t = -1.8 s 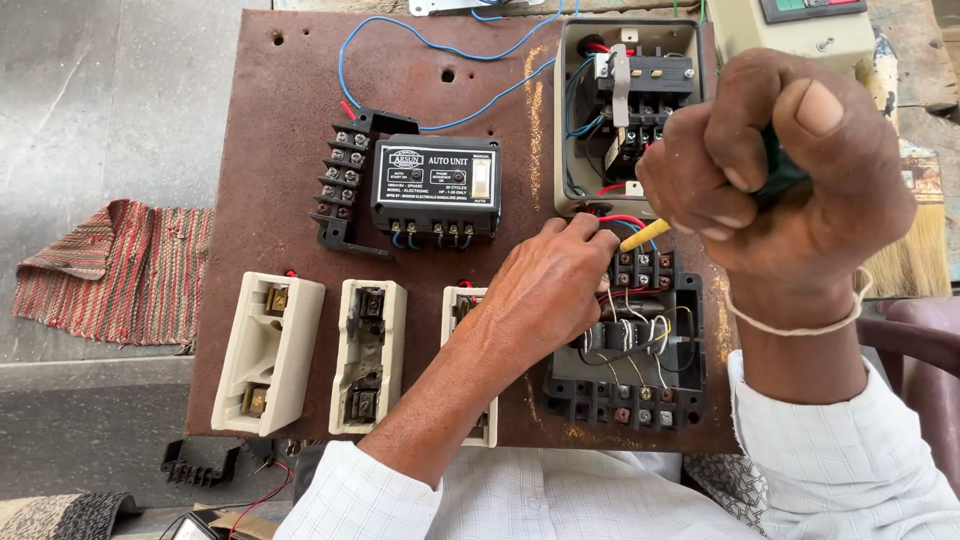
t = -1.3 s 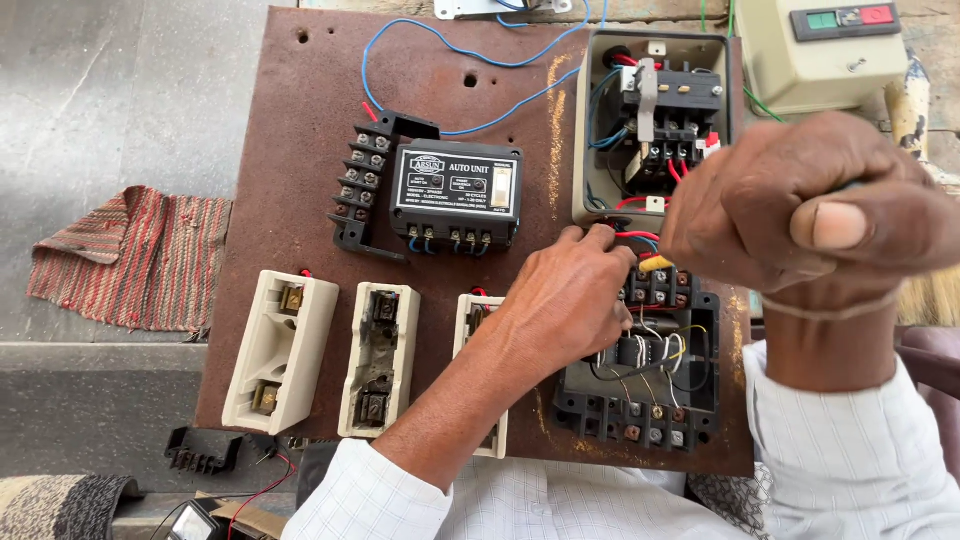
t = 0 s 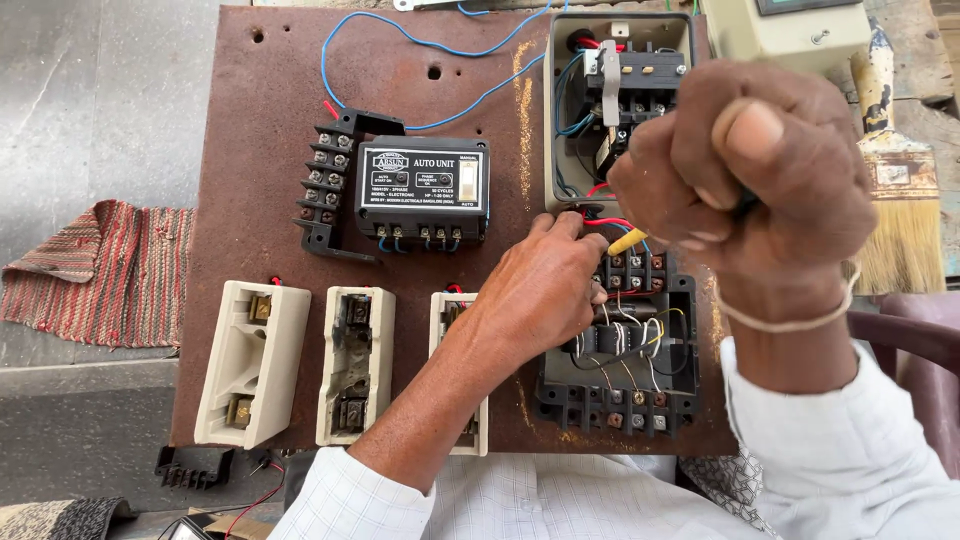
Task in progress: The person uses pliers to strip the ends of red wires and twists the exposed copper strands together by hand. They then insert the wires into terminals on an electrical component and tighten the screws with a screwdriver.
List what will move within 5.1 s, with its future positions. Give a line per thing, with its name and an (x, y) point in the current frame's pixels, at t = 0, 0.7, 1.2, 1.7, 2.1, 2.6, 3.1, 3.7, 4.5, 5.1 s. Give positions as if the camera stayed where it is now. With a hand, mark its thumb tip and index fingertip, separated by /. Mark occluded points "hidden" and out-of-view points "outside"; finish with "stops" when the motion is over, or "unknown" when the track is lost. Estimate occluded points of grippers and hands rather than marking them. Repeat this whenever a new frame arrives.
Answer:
green-handled screwdriver with yellow shaft: (633, 237) (642, 237) (625, 233) (607, 228) (634, 249) (856, 186) (768, 114) (753, 190) stops
short red wire loop: (607, 222) (604, 224) (584, 225) (584, 222) (596, 230) (626, 250) (595, 252) (594, 262) (598, 265) (610, 261)
left hand: (606, 299)/(597, 251) (594, 302)/(588, 256) (595, 301)/(583, 264) (576, 296)/(579, 247) (593, 299)/(589, 263) (599, 301)/(600, 268) (569, 284)/(560, 256) (573, 269)/(577, 256) (580, 272)/(586, 265) (578, 286)/(577, 271)
right hand: (771, 119)/(735, 201) (810, 107)/(753, 202) (695, 230)/(684, 289) (728, 148)/(706, 257) (764, 161)/(699, 209) outside/(922, 29) (764, 136)/(772, 120) (621, 251)/(639, 254) (619, 272)/(630, 265) (620, 264)/(625, 258)

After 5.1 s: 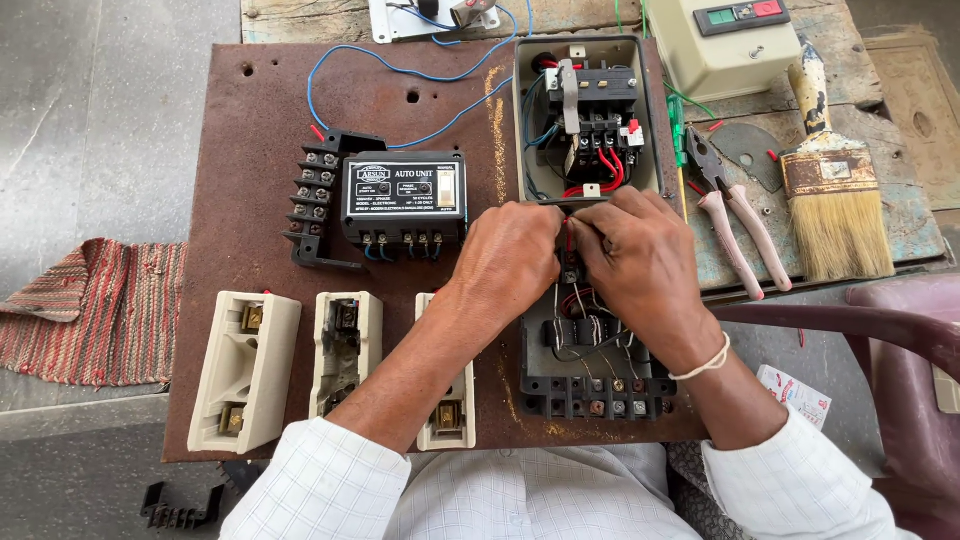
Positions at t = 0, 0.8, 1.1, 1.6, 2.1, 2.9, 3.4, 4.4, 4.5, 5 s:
left hand: (544, 255)/(542, 241) (548, 221)/(540, 238) (551, 217)/(545, 219) (552, 220)/(544, 233) (557, 217)/(541, 235) (552, 222)/(545, 222) (553, 226)/(557, 229) (559, 238)/(557, 223) (560, 238)/(554, 219) (567, 200)/(558, 177)
right hand: (575, 224)/(580, 219) (575, 225)/(579, 215) (590, 219)/(590, 203) (581, 220)/(584, 213) (591, 228)/(592, 212) (575, 226)/(585, 214) (568, 217)/(589, 219) (593, 263)/(568, 213) (605, 251)/(569, 209) (624, 184)/(634, 173)

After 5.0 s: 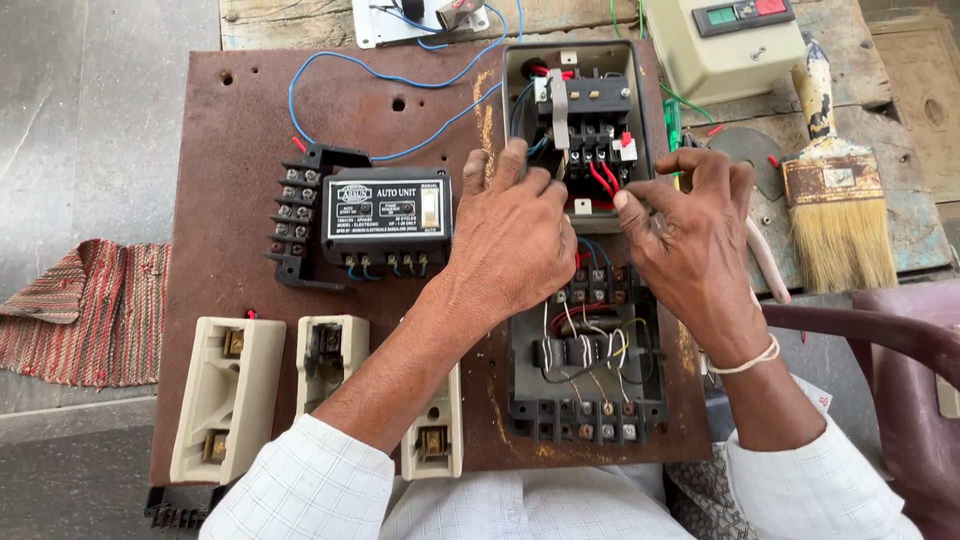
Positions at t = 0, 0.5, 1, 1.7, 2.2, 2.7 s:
short red wire loop: (578, 258) (569, 234) stops
left hand: (559, 222)/(550, 196) (563, 249)/(550, 176) (564, 251)/(554, 203) (552, 253)/(557, 204) (553, 249)/(550, 214) (554, 253)/(544, 226)
right hand: (618, 206)/(629, 193) (619, 206)/(620, 194) (622, 200)/(632, 189) (622, 209)/(628, 200) (614, 194)/(622, 186) (601, 193)/(640, 197)

